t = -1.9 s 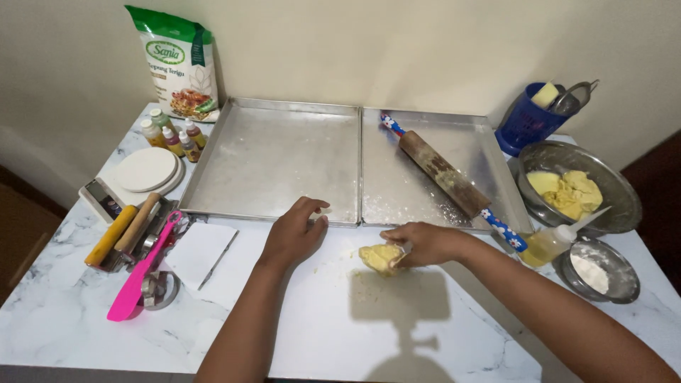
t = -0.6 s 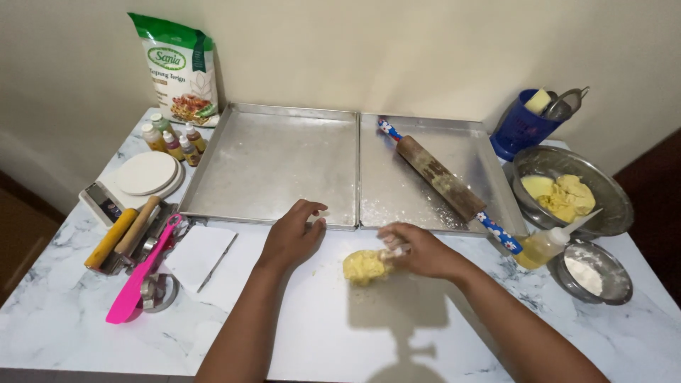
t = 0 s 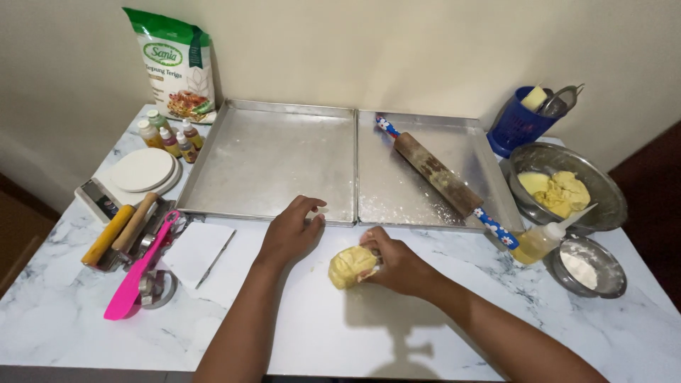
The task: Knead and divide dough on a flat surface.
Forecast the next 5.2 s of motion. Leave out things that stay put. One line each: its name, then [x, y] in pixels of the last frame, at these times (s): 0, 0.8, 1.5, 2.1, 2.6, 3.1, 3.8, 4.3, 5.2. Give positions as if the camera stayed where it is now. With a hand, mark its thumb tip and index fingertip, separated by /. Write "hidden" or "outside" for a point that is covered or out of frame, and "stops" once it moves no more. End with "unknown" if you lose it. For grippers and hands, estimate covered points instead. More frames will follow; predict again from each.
yellow dough ball: [351, 267] [335, 263] [370, 253] [373, 256] [372, 258] [368, 255] [368, 252] [368, 253] [374, 252]
left hand: [322, 217]/[323, 205] [322, 212]/[322, 200] [324, 214]/[340, 206] [286, 196]/[302, 233] [320, 225]/[316, 218] [363, 273]/[355, 237] [368, 264]/[358, 248] [361, 255]/[356, 247] [365, 258]/[365, 205]
right hand: [356, 279]/[362, 247] [349, 260]/[335, 244] [384, 270]/[366, 233] [381, 275]/[373, 246] [379, 279]/[368, 248] [372, 272]/[364, 248] [374, 258]/[369, 245] [377, 260]/[371, 242] [390, 252]/[386, 226]

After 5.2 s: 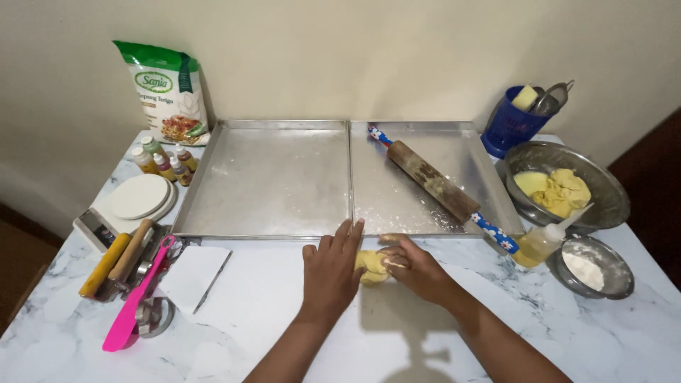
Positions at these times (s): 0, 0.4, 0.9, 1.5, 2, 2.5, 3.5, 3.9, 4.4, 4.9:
yellow dough ball: [370, 267] [363, 269] [363, 271] [330, 277] [330, 280] [319, 293] [324, 287] [326, 293] [331, 290] [332, 288]
left hand: [362, 273]/[359, 221] [356, 253]/[355, 236] [353, 276]/[350, 260] [272, 209]/[292, 212] [289, 221]/[302, 222] [294, 217]/[315, 226] [286, 216]/[310, 226] [286, 215]/[311, 225] [306, 227]/[319, 230] [328, 250]/[333, 242]
right hand: [388, 266]/[382, 239] [384, 264]/[377, 248] [376, 284]/[374, 262] [331, 288]/[318, 259] [335, 282]/[314, 239] [329, 304]/[308, 282] [330, 288]/[307, 253] [335, 307]/[319, 282] [342, 303]/[325, 274] [383, 257]/[378, 231]

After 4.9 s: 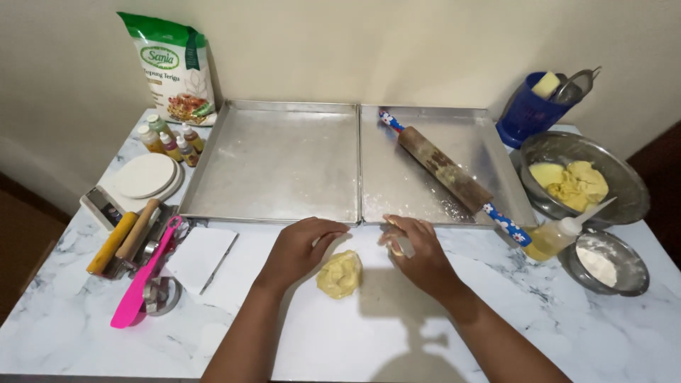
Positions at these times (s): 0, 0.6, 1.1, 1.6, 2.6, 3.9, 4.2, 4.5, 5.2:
white plastic dough scraper: [203, 257] [203, 257] [210, 248] [217, 240] [210, 202] [383, 234] [384, 231] [385, 233] [383, 244]
left hand: [338, 235]/[343, 227] [337, 224]/[346, 224] [240, 241]/[225, 211] [212, 253]/[200, 205] [208, 209]/[213, 186] [367, 219]/[368, 216] [368, 219]/[369, 215] [369, 221]/[370, 216] [370, 229]/[373, 223]
right hand: [393, 244]/[390, 217] [387, 257]/[375, 233] [387, 257]/[379, 233] [386, 252]/[378, 231] [372, 258]/[366, 243] [372, 286]/[420, 197] [374, 278]/[425, 190] [373, 278]/[425, 186] [371, 276]/[412, 184]

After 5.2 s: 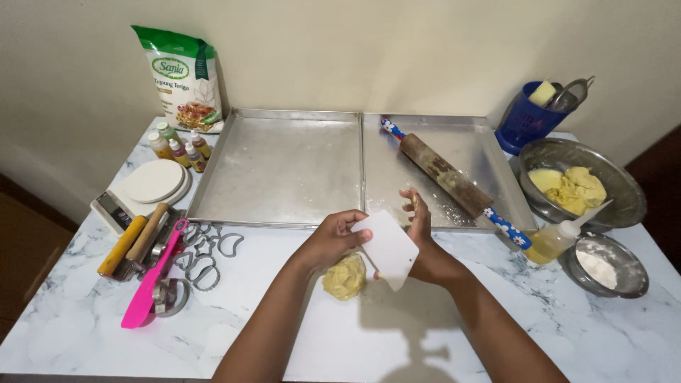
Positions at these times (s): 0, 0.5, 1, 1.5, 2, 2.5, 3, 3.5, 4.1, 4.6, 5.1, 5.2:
white plastic dough scraper: [387, 247] [383, 246] [368, 228] [360, 217] [359, 216] [366, 225] [373, 236] [375, 238] [376, 242] [371, 238] [351, 222] [348, 235]
left hand: [373, 234]/[376, 228] [368, 231]/[372, 226] [351, 219]/[352, 215] [343, 214]/[344, 212] [341, 213]/[341, 211] [349, 219]/[348, 217] [356, 226]/[357, 222] [359, 228]/[361, 223] [360, 232]/[362, 226] [355, 229]/[356, 225] [334, 218]/[333, 216] [332, 226]/[332, 224]
right hand: [375, 280]/[415, 190] [372, 281]/[393, 198] [383, 258]/[379, 221] [389, 275]/[370, 250] [390, 277]/[374, 256] [387, 286]/[366, 265] [393, 285]/[371, 275] [395, 287]/[371, 276] [398, 288]/[373, 278] [397, 278]/[381, 276] [388, 269]/[379, 239] [386, 271]/[378, 242]

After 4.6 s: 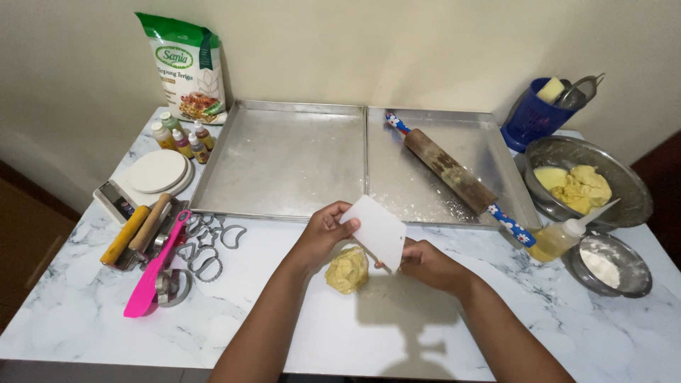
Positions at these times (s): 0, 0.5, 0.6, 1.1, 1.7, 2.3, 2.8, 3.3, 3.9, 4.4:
white plastic dough scraper: [376, 230] [356, 213] [352, 226] [328, 209] [366, 213] [365, 215] [361, 218] [359, 216] [362, 221] [363, 226]
left hand: [360, 220]/[361, 216] [339, 209]/[337, 206] [336, 217]/[336, 215] [313, 206]/[311, 206] [347, 215]/[342, 211] [347, 212]/[344, 209] [344, 214]/[341, 211] [342, 215]/[339, 208] [344, 217]/[343, 210] [346, 221]/[344, 215]
right hand: [401, 270]/[385, 268] [392, 261]/[383, 230] [390, 263]/[382, 233] [391, 261]/[381, 235] [422, 214]/[381, 224] [411, 193]/[362, 225] [396, 191]/[355, 225] [400, 191]/[350, 219] [400, 188]/[351, 215] [407, 186]/[360, 202]

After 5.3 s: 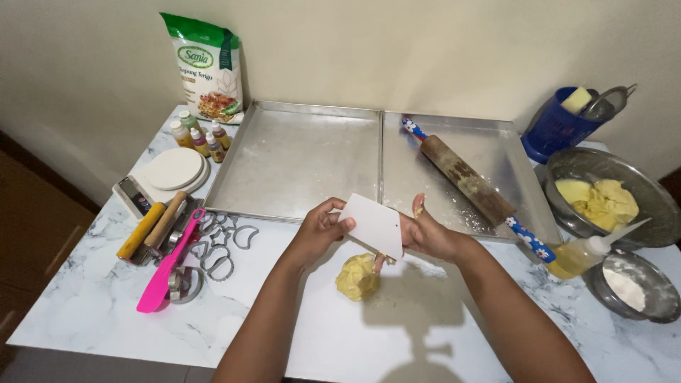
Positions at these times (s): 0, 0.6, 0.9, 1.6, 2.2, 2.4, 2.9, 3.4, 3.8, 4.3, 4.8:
white plastic dough scraper: [372, 224] [363, 203] [357, 192] [349, 188] stops
left hand: [355, 220]/[352, 216] [344, 206]/[339, 202] [336, 201]/[332, 197] [330, 196]/[325, 192] stops
right hand: [420, 197]/[363, 218] [388, 219]/[372, 209] [377, 222]/[371, 217] [371, 260]/[362, 252] [383, 274]/[360, 243] [378, 238]/[362, 240] [387, 222]/[364, 238] [393, 230]/[370, 244] [392, 226]/[368, 244] [395, 246]/[371, 252] [406, 241]/[380, 245]

